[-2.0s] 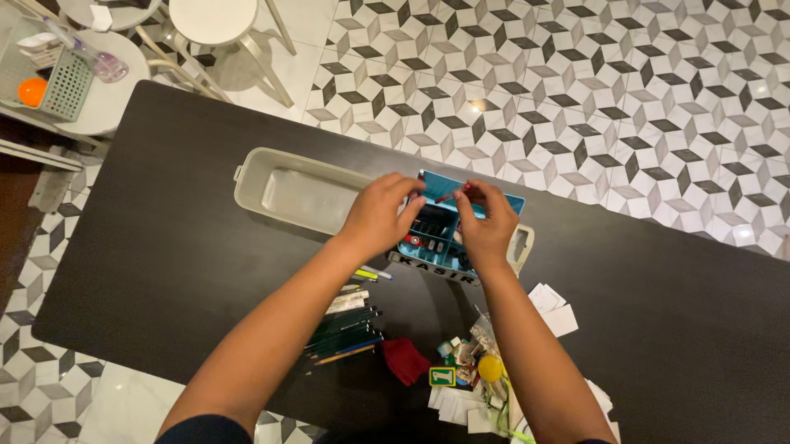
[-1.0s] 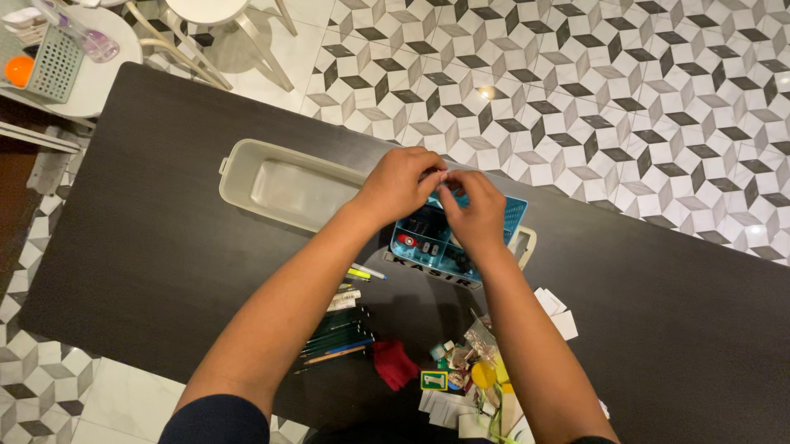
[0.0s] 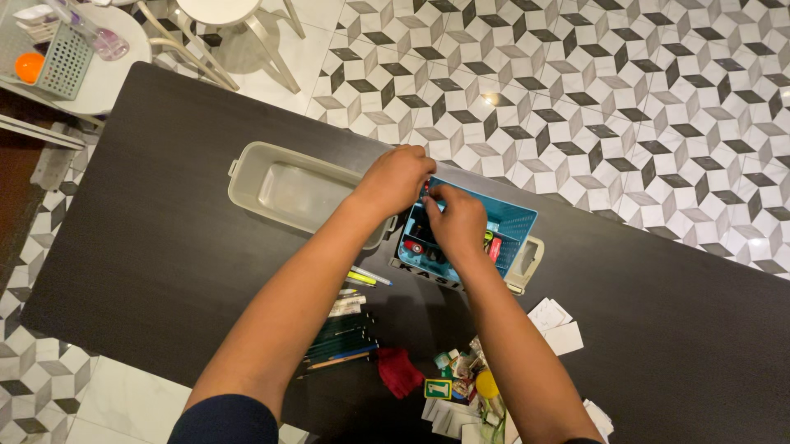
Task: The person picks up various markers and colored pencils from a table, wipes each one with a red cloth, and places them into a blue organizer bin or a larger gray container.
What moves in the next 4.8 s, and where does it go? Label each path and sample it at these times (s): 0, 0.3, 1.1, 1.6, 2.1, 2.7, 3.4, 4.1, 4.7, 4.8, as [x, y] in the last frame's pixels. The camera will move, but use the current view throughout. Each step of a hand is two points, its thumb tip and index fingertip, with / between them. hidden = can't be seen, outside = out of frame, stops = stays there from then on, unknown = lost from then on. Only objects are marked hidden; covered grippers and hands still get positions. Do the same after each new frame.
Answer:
red cloth: [399, 372] [399, 372] [399, 372] [399, 372] [399, 372] [388, 382] [406, 395] [398, 398] [399, 377] [407, 382]
clear gray pen with black tip: hidden hidden hidden [347, 280] [347, 280] [347, 280] [343, 272] [352, 292] [389, 354] [393, 364]
left hand: [422, 179]/[429, 173] [422, 180]/[428, 172] [427, 182]/[429, 176] [428, 177]/[432, 168] [394, 210]/[395, 203] [315, 289]/[316, 279] [303, 269]/[306, 263] [305, 312]/[307, 310] [321, 392]/[323, 390] [330, 402]/[330, 398]
right hand: [425, 200]/[433, 194] [424, 199]/[433, 195] [429, 195]/[437, 193] [427, 194]/[438, 193] [427, 247]/[436, 244] [383, 406]/[397, 364] [418, 425]/[415, 379] [406, 398]/[416, 406] [434, 413]/[424, 370] [430, 427]/[432, 372]

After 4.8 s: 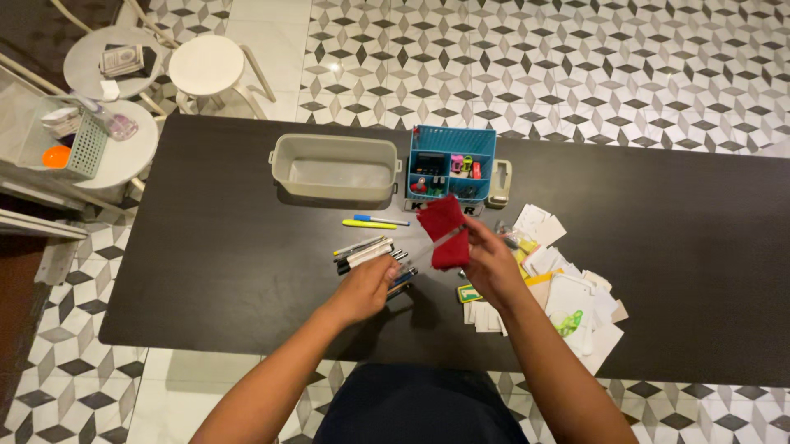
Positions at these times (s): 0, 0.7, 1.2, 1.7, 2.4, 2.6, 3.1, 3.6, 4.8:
red cloth: [446, 232] [490, 257] [515, 250] [522, 241] [533, 266] [525, 267] [540, 273] [578, 237] [532, 272]
clear gray pen with black tip: [431, 247] [507, 249] [539, 231] [548, 227] [564, 252] [557, 252] [579, 256] [557, 264] [581, 211]
left hand: [393, 270]/[391, 272] [480, 280]/[483, 281] [518, 275]/[518, 268] [514, 264]/[516, 279] [526, 270]/[533, 269] [522, 275]/[530, 272] [537, 270]/[544, 275] [538, 290]/[533, 299] [553, 240]/[542, 240]
right hand: [472, 246]/[461, 219] [510, 260]/[494, 253] [542, 247]/[521, 234] [547, 240]/[523, 235] [558, 272]/[540, 250] [549, 275]/[534, 256] [557, 290]/[543, 262] [606, 241]/[585, 220] [534, 275]/[521, 247]

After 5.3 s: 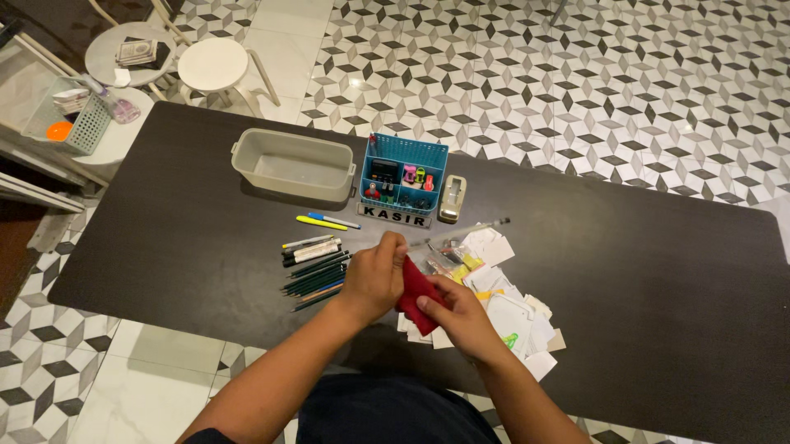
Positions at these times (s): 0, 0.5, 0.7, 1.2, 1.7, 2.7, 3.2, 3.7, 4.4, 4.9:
red cloth: [417, 296] [467, 245] [480, 244] [475, 250] [469, 248] [469, 244] [429, 256] [403, 263] [469, 238] [409, 286]
clear gray pen with black tip: [457, 234] [457, 251] [456, 256] [453, 255] [462, 256] [460, 261] [453, 248] [435, 251] [429, 267] [452, 278]
left hand: [403, 247]/[401, 245] [404, 263]/[401, 267] [404, 266]/[402, 271] [398, 261]/[397, 271] [410, 269]/[408, 274] [422, 279]/[418, 296] [404, 279]/[401, 293] [385, 277]/[384, 289] [379, 287]/[376, 298] [394, 289]/[400, 292]
right hand: [418, 302]/[412, 283] [485, 281]/[471, 239] [506, 286]/[491, 234] [542, 280]/[494, 241] [500, 270]/[490, 236] [498, 244]/[481, 228] [455, 258]/[442, 239] [429, 262]/[421, 245] [488, 244]/[480, 225] [425, 296]/[426, 270]

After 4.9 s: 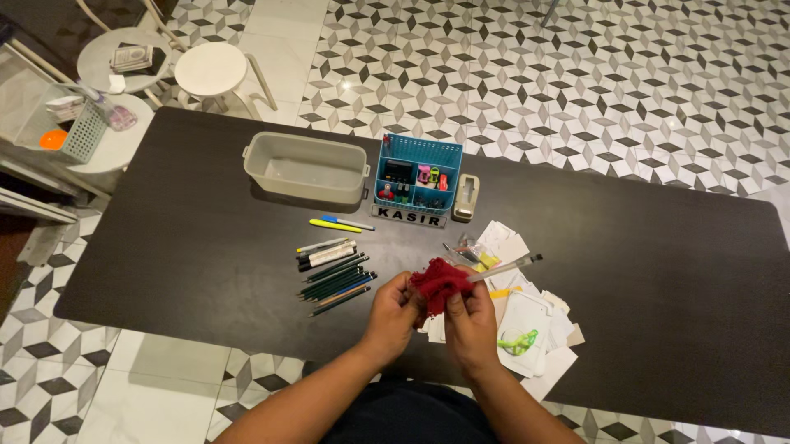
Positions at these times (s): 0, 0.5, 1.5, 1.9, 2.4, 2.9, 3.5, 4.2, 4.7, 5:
red cloth: [439, 285] [444, 275] [398, 236] [388, 230] [396, 231] [407, 243] [424, 234] [426, 241] [422, 241] [406, 231]
clear gray pen with black tip: [481, 275] [486, 286] [417, 281] [412, 273] [416, 273] [425, 280] [434, 274] [442, 246] [431, 277] [422, 273]
left hand: [424, 288]/[429, 291] [449, 294]/[436, 261] [387, 241]/[407, 225] [378, 231]/[395, 222] [387, 230]/[407, 226] [396, 240]/[417, 234] [426, 259]/[430, 230] [413, 256]/[429, 232] [408, 243]/[430, 228] [387, 236]/[414, 225]
right hand: [457, 294]/[454, 268] [466, 291]/[463, 269] [435, 313]/[429, 314] [429, 308]/[433, 303] [433, 309]/[434, 308] [431, 304]/[438, 295] [446, 294]/[441, 296] [460, 287]/[456, 284] [431, 299]/[440, 299] [429, 304]/[438, 305]

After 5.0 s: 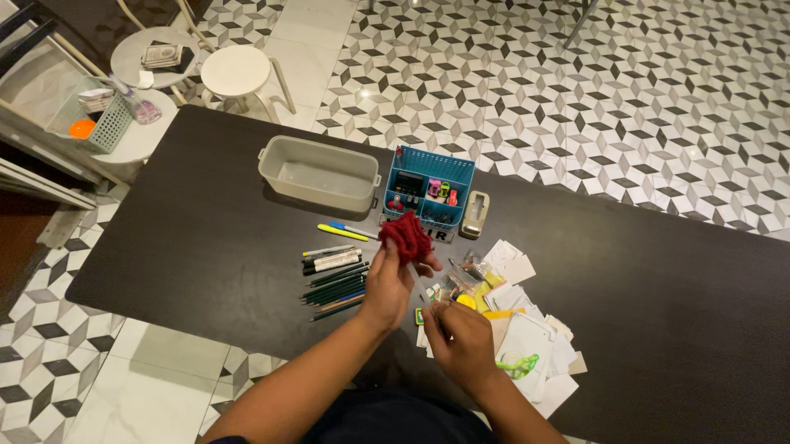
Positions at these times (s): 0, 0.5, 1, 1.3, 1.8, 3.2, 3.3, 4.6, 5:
red cloth: [406, 237] [394, 226] [418, 249] [386, 226] [409, 243] [401, 231] [400, 231] [430, 240] [424, 241]
clear gray pen with black tip: [418, 280] [410, 273] [423, 282] [405, 270] [417, 281] [417, 278] [417, 277] [438, 277] [437, 272]
left hand: [387, 240]/[415, 232] [376, 232]/[405, 228] [401, 249]/[432, 248] [368, 230]/[396, 226] [391, 243]/[421, 245] [381, 232]/[406, 228] [384, 235]/[409, 228] [412, 243]/[443, 243] [408, 243]/[446, 243]
right hand: [422, 312]/[431, 313] [427, 311]/[429, 315] [428, 300]/[426, 302] [428, 310]/[430, 312] [424, 300]/[426, 297] [433, 307]/[435, 310] [435, 310]/[436, 314] [450, 302]/[451, 303] [454, 301]/[451, 300]

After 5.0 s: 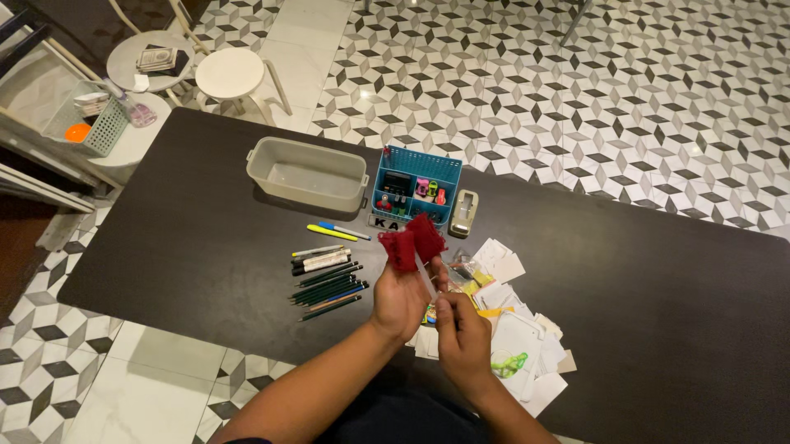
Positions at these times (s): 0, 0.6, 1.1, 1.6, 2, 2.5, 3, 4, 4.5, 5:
red cloth: [411, 243] [414, 242] [409, 245] [416, 247] [428, 267] [431, 278] [452, 326] [431, 300] [423, 301] [427, 267]
clear gray pen with black tip: [423, 274] [425, 263] [445, 257] [425, 269] [430, 289] [423, 280] [440, 300] [434, 299] [425, 291] [418, 286]
left hand: [394, 245]/[432, 244] [409, 250]/[436, 254] [411, 247]/[427, 240] [377, 234]/[439, 233] [399, 252]/[442, 259] [405, 266]/[440, 266] [440, 309]/[462, 319] [440, 311]/[446, 305] [419, 283]/[429, 292] [397, 287]/[408, 300]
right hand: [440, 303]/[437, 302] [442, 298]/[444, 293] [458, 300]/[459, 297] [434, 308]/[440, 306] [430, 309]/[437, 308] [426, 312]/[431, 313] [454, 285]/[447, 287] [447, 286]/[452, 271] [453, 329]/[433, 280] [441, 278]/[431, 257]

